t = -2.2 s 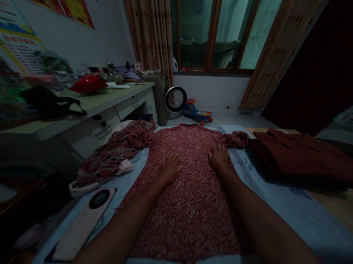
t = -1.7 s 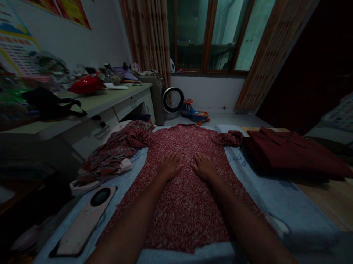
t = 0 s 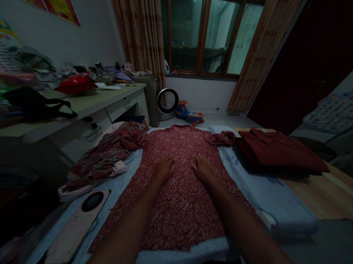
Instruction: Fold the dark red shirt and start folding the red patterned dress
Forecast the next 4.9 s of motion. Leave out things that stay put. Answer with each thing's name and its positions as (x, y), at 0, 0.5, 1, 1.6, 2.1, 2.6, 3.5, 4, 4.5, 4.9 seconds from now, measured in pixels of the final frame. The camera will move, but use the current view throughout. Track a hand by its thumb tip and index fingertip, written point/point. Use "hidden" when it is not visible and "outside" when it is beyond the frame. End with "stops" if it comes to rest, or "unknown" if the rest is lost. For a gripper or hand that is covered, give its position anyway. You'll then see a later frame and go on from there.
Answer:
left hand: (173, 165)/(175, 162) (173, 165)/(174, 162) (173, 165)/(175, 162) (173, 165)/(174, 161) (170, 168)/(171, 162) (152, 171)/(148, 161) (178, 189)/(175, 176) (181, 194)/(178, 179) (180, 194)/(178, 179) (181, 195)/(184, 183)
right hand: (192, 165)/(195, 157) (206, 164)/(210, 158) (209, 169)/(212, 162) (202, 175)/(203, 165) (208, 173)/(209, 165) (208, 173)/(208, 166) (187, 183)/(187, 172) (200, 183)/(202, 172) (217, 186)/(219, 174) (195, 192)/(195, 177)

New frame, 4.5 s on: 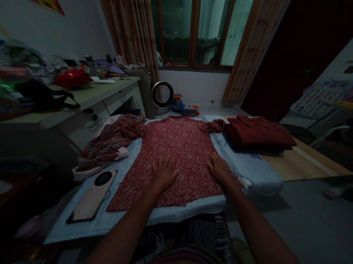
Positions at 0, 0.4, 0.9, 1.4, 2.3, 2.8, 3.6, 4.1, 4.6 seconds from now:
left hand: (177, 171)/(174, 160) (178, 171)/(179, 162) (178, 173)/(180, 163) (180, 176)/(181, 167) (185, 186)/(186, 171) (165, 189)/(166, 174) (180, 181)/(181, 169) (183, 185)/(181, 170) (183, 182)/(181, 170)
right hand: (208, 163)/(210, 155) (189, 168)/(189, 157) (196, 169)/(197, 159) (209, 169)/(211, 160) (207, 173)/(209, 163) (208, 172)/(210, 163) (181, 174)/(180, 165) (195, 173)/(196, 163) (209, 171)/(211, 163)

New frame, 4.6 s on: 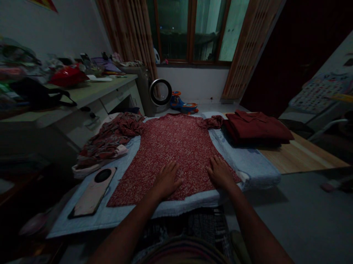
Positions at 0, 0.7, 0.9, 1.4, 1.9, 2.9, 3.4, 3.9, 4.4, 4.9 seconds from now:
left hand: (182, 177)/(180, 166) (185, 165)/(184, 156) (185, 166)/(184, 157) (182, 149)/(182, 143) (182, 147)/(181, 143) (181, 140)/(178, 135) stops
right hand: (207, 167)/(210, 158) (197, 157)/(198, 148) (202, 157)/(205, 149) (186, 149)/(185, 142) (195, 141)/(197, 140) (192, 132)/(195, 128) (200, 126)/(201, 124) (210, 125)/(214, 120) (210, 124)/(216, 119) (213, 127)/(214, 127)

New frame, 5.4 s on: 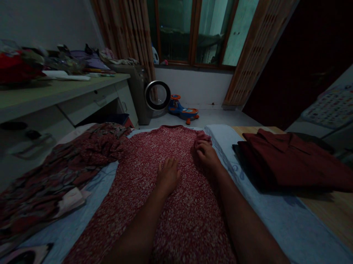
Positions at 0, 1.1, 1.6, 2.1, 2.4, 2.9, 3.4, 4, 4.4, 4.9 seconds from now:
red floral patterned dress: (169, 174) (169, 180) (170, 183) (170, 182) (170, 185) (171, 184) (170, 183) (165, 187) stops
left hand: (179, 170)/(179, 161) (182, 168)/(181, 151) (194, 158)/(194, 150) (193, 149)/(194, 147) (195, 157)/(192, 147) (212, 157)/(216, 153) unknown
right hand: (201, 150)/(197, 149) (230, 186)/(230, 178) (239, 210)/(236, 210) (240, 214)/(240, 202) (249, 239)/(243, 208) (250, 242)/(245, 228) (253, 249)/(249, 241) outside outside outside

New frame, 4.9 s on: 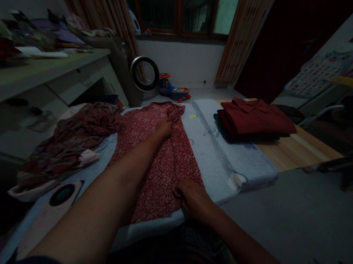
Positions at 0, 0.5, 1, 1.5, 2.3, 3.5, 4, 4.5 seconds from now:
red floral patterned dress: (157, 146) (154, 149) (152, 151) (151, 152) (151, 154) (155, 145) (155, 141) (156, 140)
left hand: (171, 128)/(173, 124) (187, 162)/(190, 160) (177, 182)/(188, 179) (176, 192)/(186, 189) (172, 201)/(180, 199) (160, 139)/(164, 135) (166, 117)/(168, 118) (175, 118)/(174, 116)
right hand: (185, 198)/(178, 197) (203, 182)/(200, 180) (207, 198)/(200, 188) (204, 192)/(200, 186) (207, 195)/(201, 192) (180, 133)/(177, 135) (179, 126)/(176, 123) (178, 126)/(178, 119)

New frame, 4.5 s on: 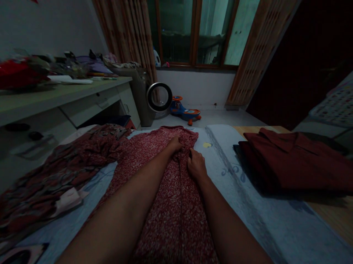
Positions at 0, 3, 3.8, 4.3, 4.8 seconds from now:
left hand: (185, 147)/(185, 144) (186, 135)/(190, 130) (191, 148)/(192, 146) (192, 155)/(197, 149) (173, 155)/(179, 148)

